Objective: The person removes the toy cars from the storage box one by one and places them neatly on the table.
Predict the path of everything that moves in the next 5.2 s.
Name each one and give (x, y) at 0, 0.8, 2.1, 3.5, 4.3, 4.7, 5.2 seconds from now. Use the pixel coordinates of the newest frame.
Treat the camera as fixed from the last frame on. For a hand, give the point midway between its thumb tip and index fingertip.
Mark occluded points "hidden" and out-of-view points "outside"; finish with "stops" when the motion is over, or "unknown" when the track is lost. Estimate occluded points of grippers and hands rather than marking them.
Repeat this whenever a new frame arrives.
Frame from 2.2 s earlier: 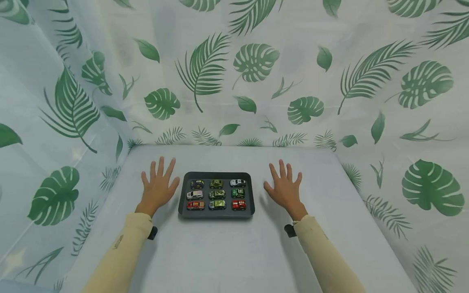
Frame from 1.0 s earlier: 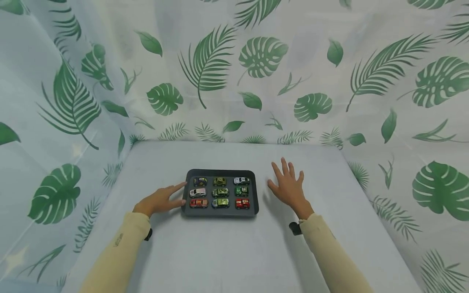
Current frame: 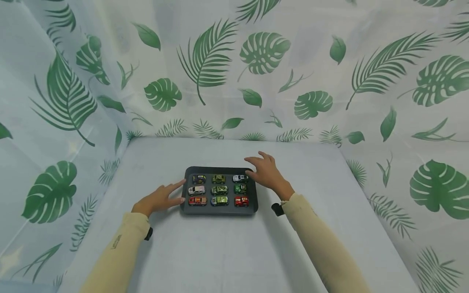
dark blue toy car: (199, 179) (199, 179) (195, 176) (212, 164) (246, 162) (257, 163) (265, 169)
right hand: (254, 165) (223, 169) (203, 176) (217, 166) (252, 162) (263, 164) (271, 169)

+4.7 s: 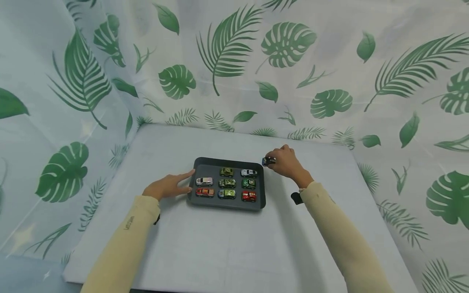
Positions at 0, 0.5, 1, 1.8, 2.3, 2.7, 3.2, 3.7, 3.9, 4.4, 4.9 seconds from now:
dark blue toy car: (269, 160) (277, 167) (277, 172) (277, 176) stops
right hand: (275, 162) (282, 167) (284, 173) (284, 177) (285, 177) (284, 174) (281, 169) (274, 160) (269, 158) (255, 155) (244, 157)

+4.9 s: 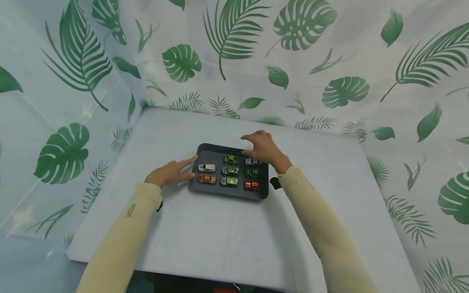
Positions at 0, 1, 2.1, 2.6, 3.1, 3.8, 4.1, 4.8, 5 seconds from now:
white toy car with pink markings: (207, 168) (207, 168) (206, 167) (206, 167) (206, 166) (212, 163) (219, 161) (234, 160) (239, 161)
right hand: (249, 146) (226, 155) (212, 164) (211, 168) (213, 166) (219, 163) (226, 161) (243, 162) (247, 163)

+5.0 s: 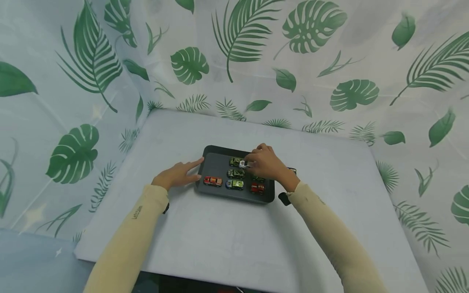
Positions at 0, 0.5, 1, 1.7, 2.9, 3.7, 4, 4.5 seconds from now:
white toy car with pink markings: (245, 164) (261, 164) (276, 166) (290, 173) (288, 181) stops
right hand: (254, 165) (268, 165) (283, 168) (297, 177) (296, 182) (279, 162) (265, 160) (241, 163)

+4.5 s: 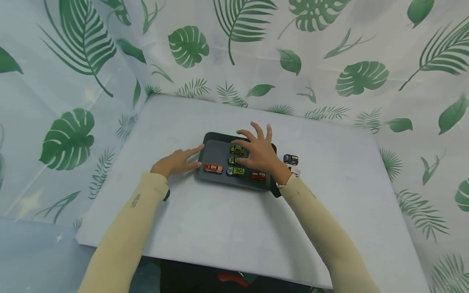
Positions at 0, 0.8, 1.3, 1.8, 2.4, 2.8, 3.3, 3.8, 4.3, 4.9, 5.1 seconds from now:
orange-red toy car: (213, 168) (213, 168) (213, 168) (212, 168) (213, 167) (213, 166) (219, 164) (229, 162) (239, 160) (259, 160) (265, 160)
right hand: (242, 152) (222, 160) (219, 165) (219, 166) (219, 167) (219, 166) (225, 163) (235, 162) (246, 161) (266, 161) (272, 161)

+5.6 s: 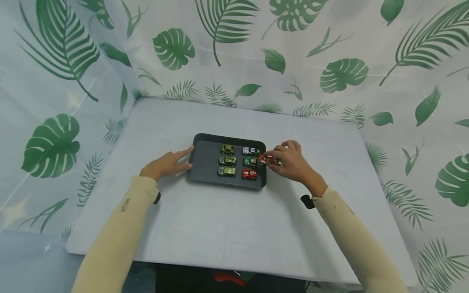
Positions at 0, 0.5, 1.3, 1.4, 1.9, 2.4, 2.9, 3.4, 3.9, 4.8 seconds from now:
orange-red toy car: (268, 160) (278, 164) (281, 175) (281, 176) (280, 178) stops
right hand: (275, 161) (285, 164) (289, 176) (288, 176) (287, 179) (288, 180) (287, 177) (288, 164) (279, 150) (255, 142)

